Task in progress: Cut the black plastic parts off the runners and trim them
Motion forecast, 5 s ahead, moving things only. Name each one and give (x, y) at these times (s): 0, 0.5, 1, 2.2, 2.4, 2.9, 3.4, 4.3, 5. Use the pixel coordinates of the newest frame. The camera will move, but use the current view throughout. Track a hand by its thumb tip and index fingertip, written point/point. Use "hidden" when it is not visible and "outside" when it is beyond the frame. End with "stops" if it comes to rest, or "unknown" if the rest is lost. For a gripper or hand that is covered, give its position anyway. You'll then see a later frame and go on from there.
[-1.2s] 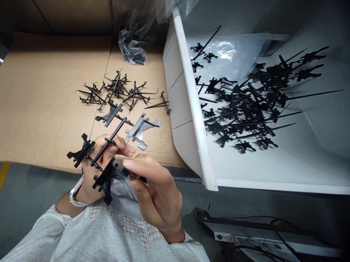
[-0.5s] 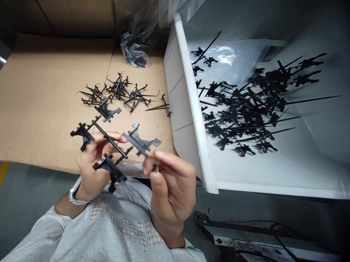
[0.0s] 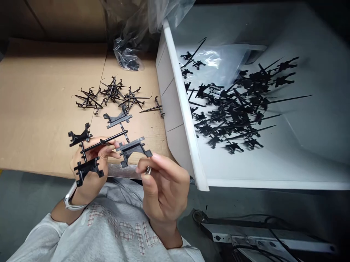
black plastic runner: (104, 145) (105, 147) (103, 154) stops
silver utility knife: (148, 170) (153, 166) (156, 165) (159, 164) (160, 164) (163, 165) stops
right hand: (141, 175)/(153, 153) (146, 171)/(159, 148) (147, 168)/(159, 147) (147, 169)/(161, 146) (148, 169)/(160, 146) (152, 169)/(161, 147) (149, 169)/(162, 147) (154, 169)/(167, 144) (154, 168)/(163, 145)

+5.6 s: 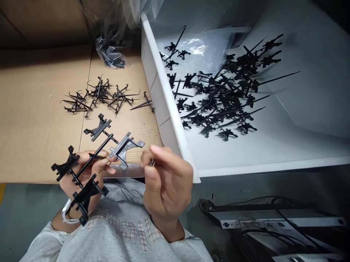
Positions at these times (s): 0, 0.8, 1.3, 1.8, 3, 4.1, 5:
black plastic runner: (93, 157) (100, 157) (103, 154) (107, 146) (124, 167) (112, 149) (119, 167)
silver utility knife: (152, 162) (135, 162) (116, 180) (121, 175) (123, 171) (114, 172) (126, 159)
black plastic bracket part: hidden hidden hidden hidden (123, 149) (117, 150) (126, 142)
left hand: (107, 154)/(105, 159) (109, 152)/(107, 154) (108, 153)/(104, 152) (101, 147)/(100, 144) (111, 166)/(116, 165) (103, 138)/(108, 151) (108, 155)/(113, 170)
right hand: (145, 168)/(146, 143) (131, 170)/(130, 147) (116, 186)/(102, 163) (117, 170)/(115, 158) (114, 140)/(121, 149) (111, 136)/(117, 151) (118, 130)/(127, 140)

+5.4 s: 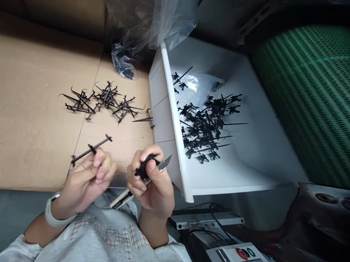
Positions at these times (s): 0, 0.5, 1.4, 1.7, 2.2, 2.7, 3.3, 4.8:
black plastic runner: (91, 150) (84, 106) (76, 110) stops
silver utility knife: (143, 180) (132, 174) (134, 170) (133, 164) (112, 191) (103, 205) (114, 205) (133, 191)
black plastic bracket part: (146, 166) (129, 151) (106, 151) (100, 153) (90, 178) (92, 207) (105, 209) (123, 188)
black plastic bracket part: (148, 164) (129, 153) (124, 152) (120, 153) stops
left hand: (105, 162)/(94, 174) (83, 108)/(86, 99) (106, 147)/(105, 149) (95, 146)/(101, 153) (81, 161)/(93, 182) (93, 181)/(97, 204) (114, 178)/(103, 206) (128, 162)/(120, 191)
right hand: (148, 156)/(141, 161) (123, 144)/(126, 146) (117, 155)/(119, 139) (123, 153)/(121, 140) (115, 194)/(108, 159) (102, 210)/(85, 179) (114, 212)/(107, 186) (127, 195)/(134, 176)

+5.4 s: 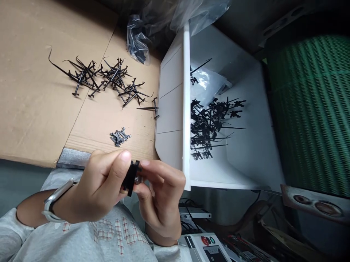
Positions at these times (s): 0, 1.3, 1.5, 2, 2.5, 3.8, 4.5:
silver utility knife: (138, 179) (133, 179) (131, 180) (131, 180) (132, 180) (131, 180) (137, 147)
black plastic bracket part: (131, 178) (125, 179) (123, 180) (122, 181) (123, 180) (121, 180) (107, 145)
left hand: (136, 150)/(116, 190) (124, 153)/(115, 194) (125, 156)/(112, 195) (126, 153)/(113, 195) (126, 154)/(114, 198) (128, 152)/(114, 195) (110, 131)/(101, 162)
right hand: (126, 186)/(146, 158) (121, 183)/(140, 159) (118, 184)/(134, 159) (118, 184)/(133, 165) (119, 185)/(132, 164) (121, 184)/(130, 166) (132, 150)/(134, 137)

